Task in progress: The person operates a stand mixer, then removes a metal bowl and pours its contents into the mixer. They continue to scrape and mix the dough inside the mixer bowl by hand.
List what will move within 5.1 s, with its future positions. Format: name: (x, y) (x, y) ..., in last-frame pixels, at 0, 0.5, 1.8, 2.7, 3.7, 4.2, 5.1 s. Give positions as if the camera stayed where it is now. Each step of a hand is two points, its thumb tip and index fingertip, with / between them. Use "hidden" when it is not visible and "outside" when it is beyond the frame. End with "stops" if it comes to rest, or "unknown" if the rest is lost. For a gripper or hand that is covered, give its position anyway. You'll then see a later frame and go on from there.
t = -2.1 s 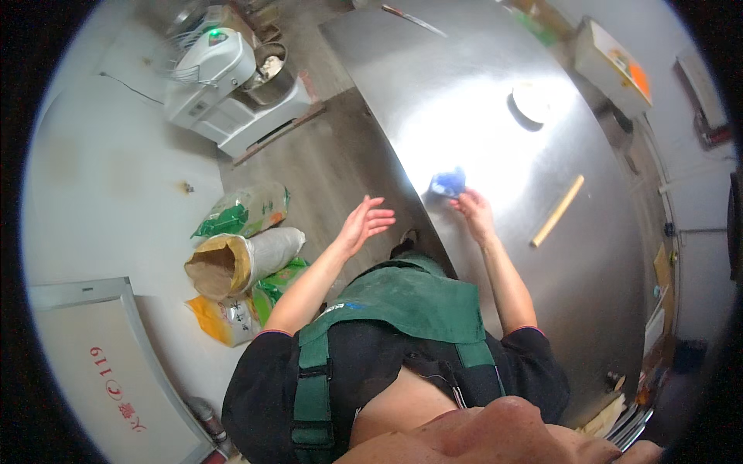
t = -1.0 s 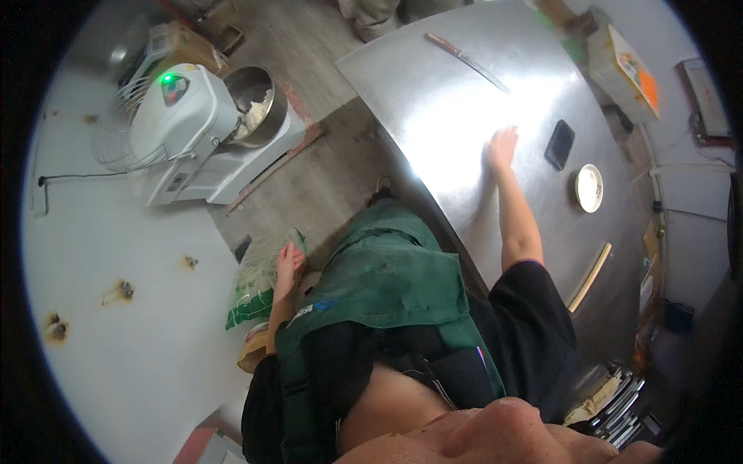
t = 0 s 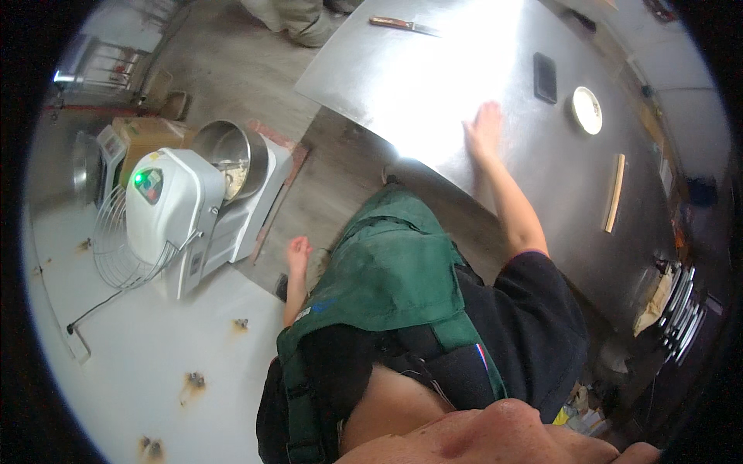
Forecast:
left hand: (303, 238)/(304, 238) (316, 291)/(314, 291) (347, 223)/(344, 222) (380, 298)/(379, 299) (311, 251)/(313, 251) (268, 231)/(271, 236) (329, 147)/(344, 153)
right hand: (463, 119)/(485, 104) (329, 187)/(332, 177) (532, 215)/(546, 204) (429, 134)/(436, 108) (315, 88)/(322, 82) (324, 85)/(336, 83) (233, 35)/(234, 36)

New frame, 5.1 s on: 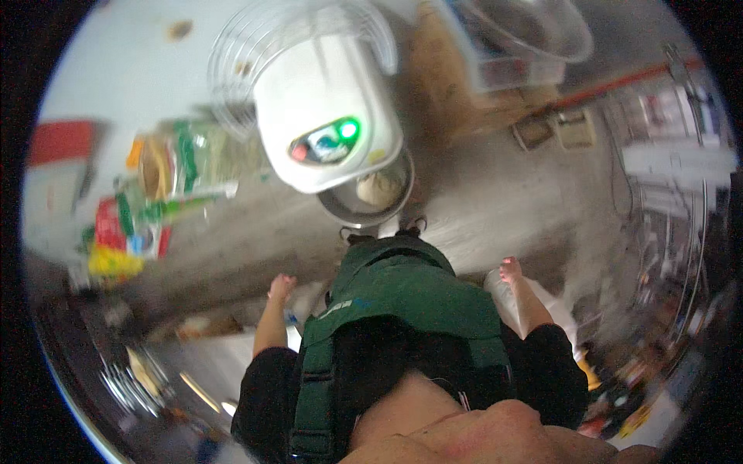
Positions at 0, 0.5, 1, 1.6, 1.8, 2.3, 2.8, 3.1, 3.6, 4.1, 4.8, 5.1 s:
lump of pale dough: (378, 188) (378, 188) (378, 188) (378, 188) (378, 188) (378, 188) (376, 188) (360, 201) (340, 212) (296, 225) stops
left hand: (300, 275)/(294, 277) (298, 303)/(289, 300) (288, 302)/(278, 298) (288, 301)/(277, 291) stops
right hand: (506, 265)/(504, 265) (472, 249)/(474, 240) (396, 225)/(392, 215) (399, 207)/(405, 199) (407, 202)/(413, 192) (415, 206)/(424, 205) (418, 190)/(415, 171) (408, 191)/(412, 174) (406, 198)/(410, 183) (431, 198)/(435, 195) (441, 187)/(443, 180) (440, 187)/(441, 180)

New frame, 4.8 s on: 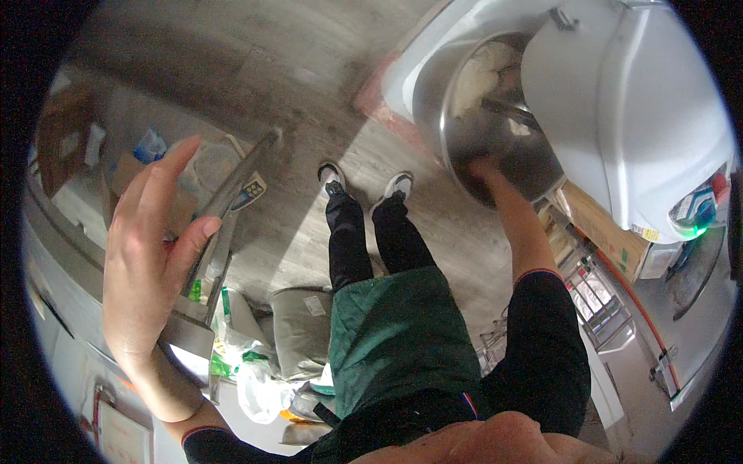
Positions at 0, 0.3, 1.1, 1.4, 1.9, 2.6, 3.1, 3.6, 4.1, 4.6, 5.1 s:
wide steel basin: (701, 270) (701, 270) (701, 270) (701, 270) (701, 270) (701, 270) (701, 270) (701, 270) (689, 263) (637, 363) (516, 322)
lump of pale dough: (482, 75) (482, 75) (482, 75) (491, 141) (480, 134) (467, 106) stops
left hand: (204, 222)/(185, 142) (205, 223)/(188, 142) (212, 221)/(190, 142) (211, 220)/(194, 142) (211, 217)/(197, 142) (205, 220)/(188, 144) (203, 187)/(193, 128) (229, 257)/(214, 231) (402, 301)/(405, 283) (552, 372)/(578, 338) (426, 297)/(416, 237)
right hand: (467, 171)/(472, 164) (467, 170)/(471, 163) (469, 173)/(470, 168) (461, 176)/(462, 175) (476, 169)/(474, 166) (467, 164)/(468, 157) (477, 182)/(483, 179) (617, 260)/(612, 253) (659, 266)/(652, 256) (601, 347)/(597, 340) (507, 309)/(497, 295)

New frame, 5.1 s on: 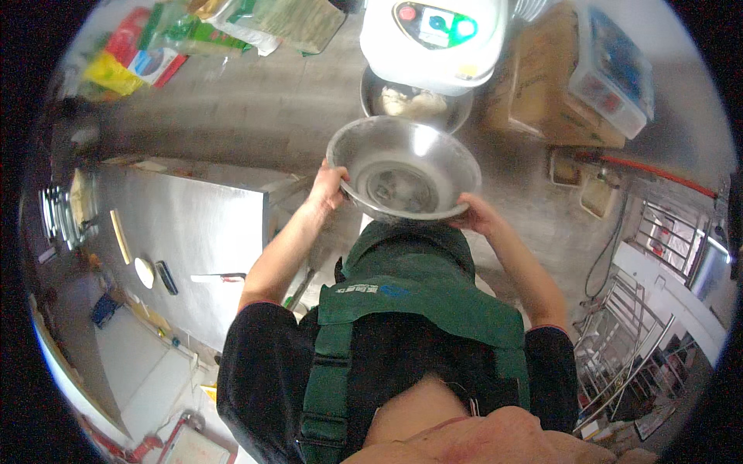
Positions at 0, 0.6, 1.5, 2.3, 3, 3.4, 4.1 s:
wide steel basin: (403, 169) (375, 129) (380, 121) (362, 137) (372, 139) (378, 133) (390, 119)
left hand: (347, 172)/(342, 153) (339, 94)/(327, 91) (346, 90)/(334, 82) (322, 140)/(309, 112) (340, 122)/(322, 96) (350, 113)/(316, 91) (387, 87)/(340, 66)
right hand: (457, 198)/(453, 196) (421, 151)/(422, 150) (425, 147)/(425, 146) (418, 163)/(418, 148) (423, 168)/(420, 157) (427, 161)/(424, 152) (425, 150)/(420, 143)

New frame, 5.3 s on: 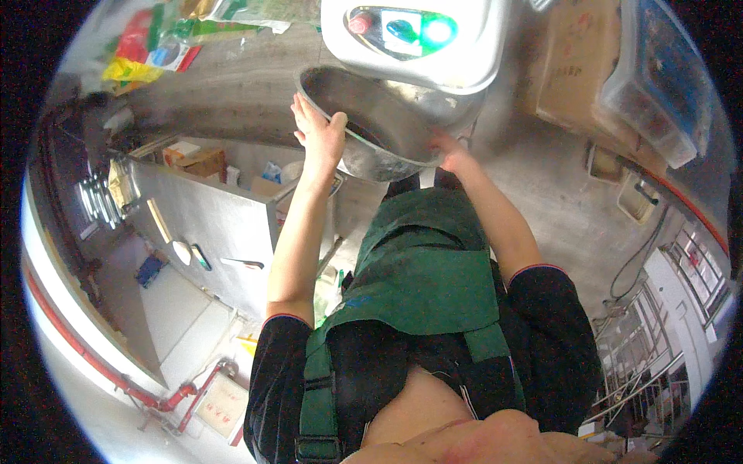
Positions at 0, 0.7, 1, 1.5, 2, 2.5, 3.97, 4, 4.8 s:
wide steel basin: (369, 125) (358, 158) (361, 155) (379, 146) (375, 138) (365, 141) hidden hidden (695, 86)
left hand: (342, 113)/(298, 90) (314, 150)/(294, 120) (302, 145)/(281, 123) (332, 217)/(315, 211) (344, 229)/(329, 222) (344, 221)/(330, 215) (288, 179)/(273, 174) (286, 180)/(272, 175) (285, 183)/(272, 181)
right hand: (427, 136)/(422, 125) (426, 169)/(426, 166) (429, 168)/(431, 166) (440, 169)/(438, 163) (439, 164)/(435, 161) (435, 162)/(431, 156) unknown

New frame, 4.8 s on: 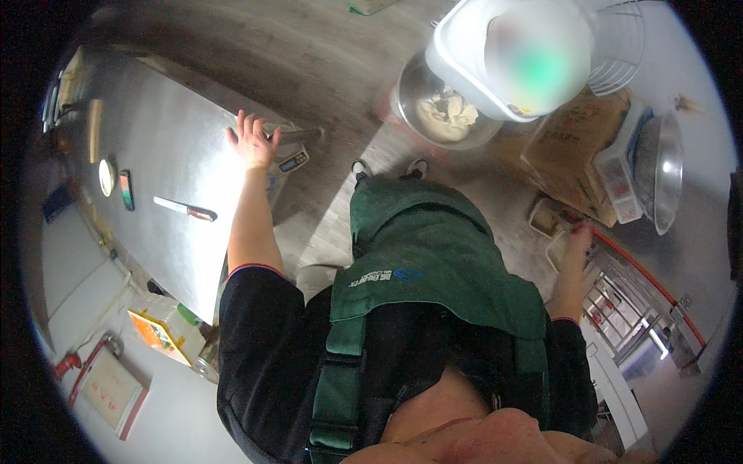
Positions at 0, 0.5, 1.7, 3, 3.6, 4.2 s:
right hand: (585, 219)/(580, 218) (463, 164)/(460, 169) (465, 133)/(470, 129) (471, 136)/(474, 136) (469, 141)/(471, 136) (467, 129)/(469, 127)

